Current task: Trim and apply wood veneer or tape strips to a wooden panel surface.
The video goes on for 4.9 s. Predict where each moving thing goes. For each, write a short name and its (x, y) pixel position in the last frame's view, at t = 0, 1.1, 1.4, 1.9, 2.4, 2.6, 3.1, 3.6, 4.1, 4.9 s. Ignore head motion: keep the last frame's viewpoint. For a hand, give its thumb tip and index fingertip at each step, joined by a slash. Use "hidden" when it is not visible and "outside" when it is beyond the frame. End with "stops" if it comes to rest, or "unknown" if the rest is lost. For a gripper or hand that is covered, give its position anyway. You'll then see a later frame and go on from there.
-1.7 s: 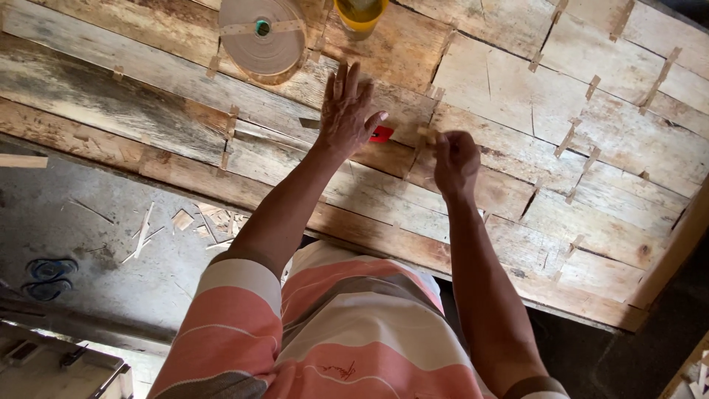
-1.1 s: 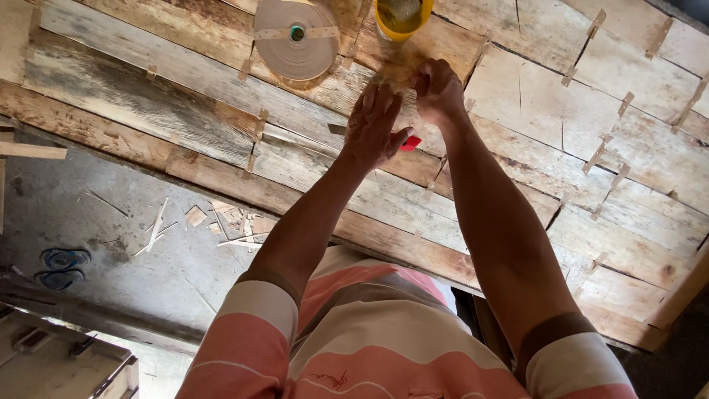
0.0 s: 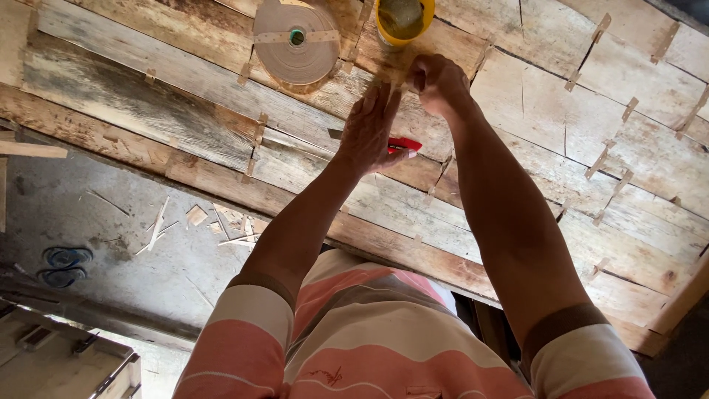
red utility knife: (394, 143) (394, 143) (394, 143) (394, 143) (394, 143) (394, 143) (407, 178) (493, 90) (451, 57) (443, 55)
left hand: (414, 154)/(396, 86) (415, 150)/(396, 85) (413, 147)/(395, 86) (411, 146)/(390, 85) (385, 117)/(383, 74) (375, 118)/(387, 77) (371, 141)/(396, 96) (403, 140)/(402, 96) (403, 145)/(403, 90) (403, 157)/(404, 88)
right hand: (416, 78)/(413, 76) (401, 84)/(440, 49) (409, 66)/(432, 56) (410, 73)/(435, 56) (394, 116)/(426, 59) (399, 139)/(411, 117) (418, 178)/(424, 172) (453, 100)/(455, 95) (423, 75)/(431, 68) (411, 75)/(413, 74)

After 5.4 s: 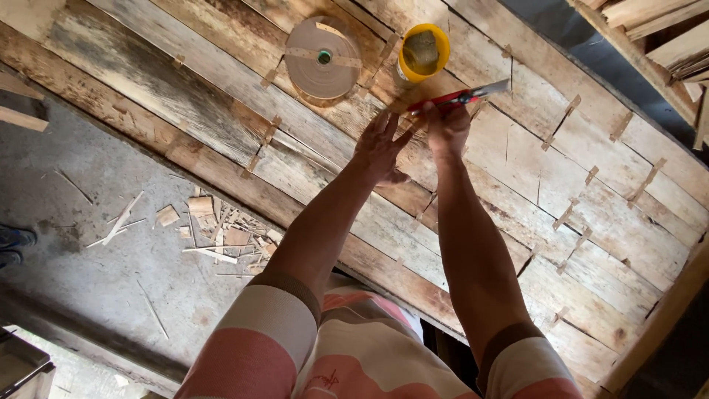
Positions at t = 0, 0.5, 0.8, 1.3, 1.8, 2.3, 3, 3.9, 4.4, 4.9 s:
red utility knife: (456, 98) (447, 103) (440, 104) (440, 105) (440, 107) (450, 97) (455, 102) (467, 98) (448, 103) (450, 95)
left hand: (407, 181)/(417, 121) (408, 183)/(417, 123) (408, 183)/(416, 127) (406, 184)/(418, 129) (406, 186)/(417, 132) stops
right hand: (428, 102)/(431, 103) (421, 113)/(422, 111) (415, 119)/(418, 116) (416, 125)/(420, 122) (417, 131)/(418, 125) (423, 108)/(423, 109) (433, 116)/(433, 113) (439, 102)/(444, 105) (424, 114)/(430, 113) (427, 106)/(424, 109)

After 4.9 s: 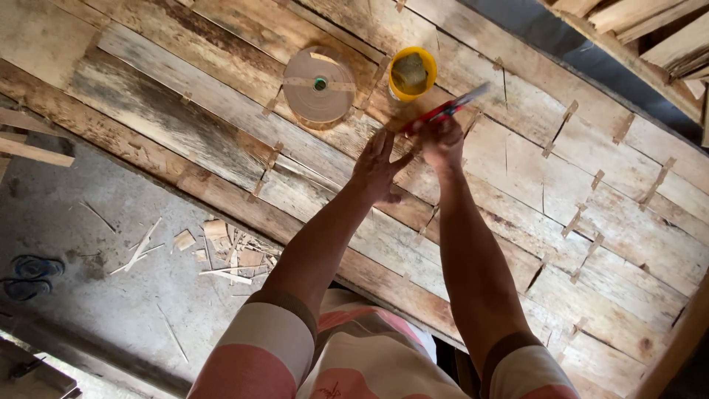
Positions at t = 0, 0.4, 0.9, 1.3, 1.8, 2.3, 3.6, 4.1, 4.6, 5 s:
red utility knife: (443, 110) (446, 115) (445, 122) (439, 124) (439, 121) (438, 128) (436, 117) (435, 115) (454, 119) (448, 119)
right hand: (422, 122)/(419, 124) (428, 127)/(427, 128) (420, 134)/(425, 136) (422, 137)/(414, 140) (420, 134)/(413, 135) (421, 144)/(418, 145) (420, 133)/(409, 138) (414, 130)/(415, 131) (431, 126)/(432, 128) (423, 125)/(419, 126)

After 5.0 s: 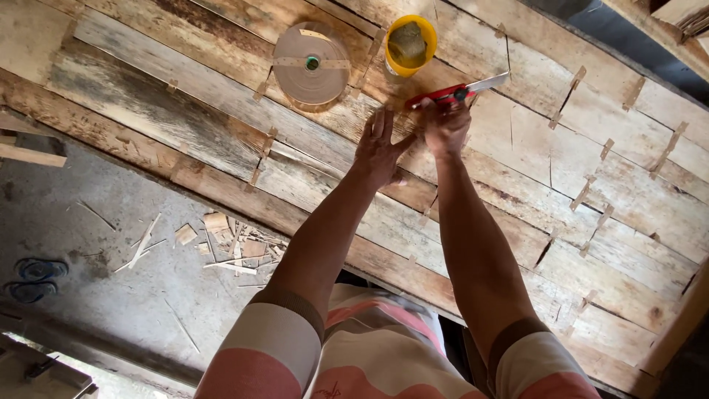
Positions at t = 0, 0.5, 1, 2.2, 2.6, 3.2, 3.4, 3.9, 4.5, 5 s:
red utility knife: (454, 92) (492, 177) (543, 312) (534, 342) (531, 338) (530, 341) (529, 336) (536, 342) (534, 336) (545, 331)
left hand: (405, 185)/(417, 130) (402, 184)/(415, 132) (415, 174)/(402, 128) (439, 117)/(399, 80) (432, 155)/(401, 109) (451, 147)/(426, 91) (441, 164)/(419, 107) (432, 185)/(407, 135) (439, 157)/(410, 115) (412, 230)/(383, 193)
right hand: (427, 100)/(423, 102) (469, 178)/(473, 178) (515, 304)/(519, 303) (508, 332)/(512, 332) (504, 330)/(506, 329) (506, 334)/(505, 331) (503, 331)/(504, 330) (509, 334)/(510, 331) (507, 330)/(509, 329) (517, 327)/(522, 324)

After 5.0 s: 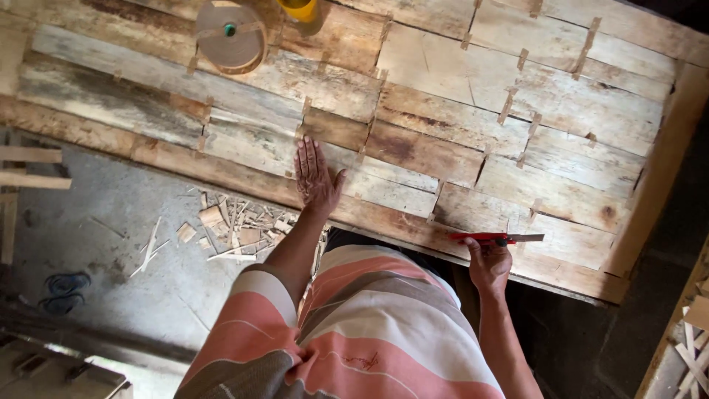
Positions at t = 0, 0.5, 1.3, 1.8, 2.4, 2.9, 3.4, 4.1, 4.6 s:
red utility knife: (495, 237) (503, 233) (518, 192) (521, 193) (577, 167) (555, 155) (524, 181) (482, 171) (423, 70)
left hand: (347, 167)/(312, 139) (332, 154)/(295, 130) (453, 235)/(454, 191) (448, 242)/(454, 193) (446, 247)/(452, 192) (446, 246)/(454, 195) (430, 240)/(428, 197) (392, 143)/(377, 100) (379, 132)/(379, 96)
right hand: (469, 240)/(474, 237) (476, 234)/(479, 232) (497, 193)/(498, 191) (500, 197)/(506, 197) (547, 164)/(553, 162) (530, 156)/(536, 155) (498, 182)/(503, 178) (457, 174)/(459, 171) (401, 82)/(405, 81)

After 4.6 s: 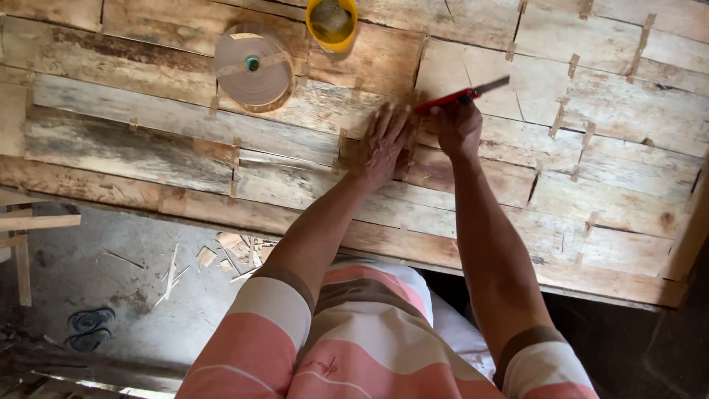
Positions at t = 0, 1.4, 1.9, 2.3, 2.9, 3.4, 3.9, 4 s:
red utility knife: (461, 95) (454, 77) (468, 75) (467, 76) (470, 82) (465, 89) (471, 85) (477, 82)
right hand: (436, 109)/(440, 106) (427, 87)/(422, 87) (440, 84)/(430, 83) (439, 89)/(428, 85) (444, 95)/(437, 92) (441, 108)/(436, 106) (444, 100)/(441, 100) (447, 94)/(443, 94)

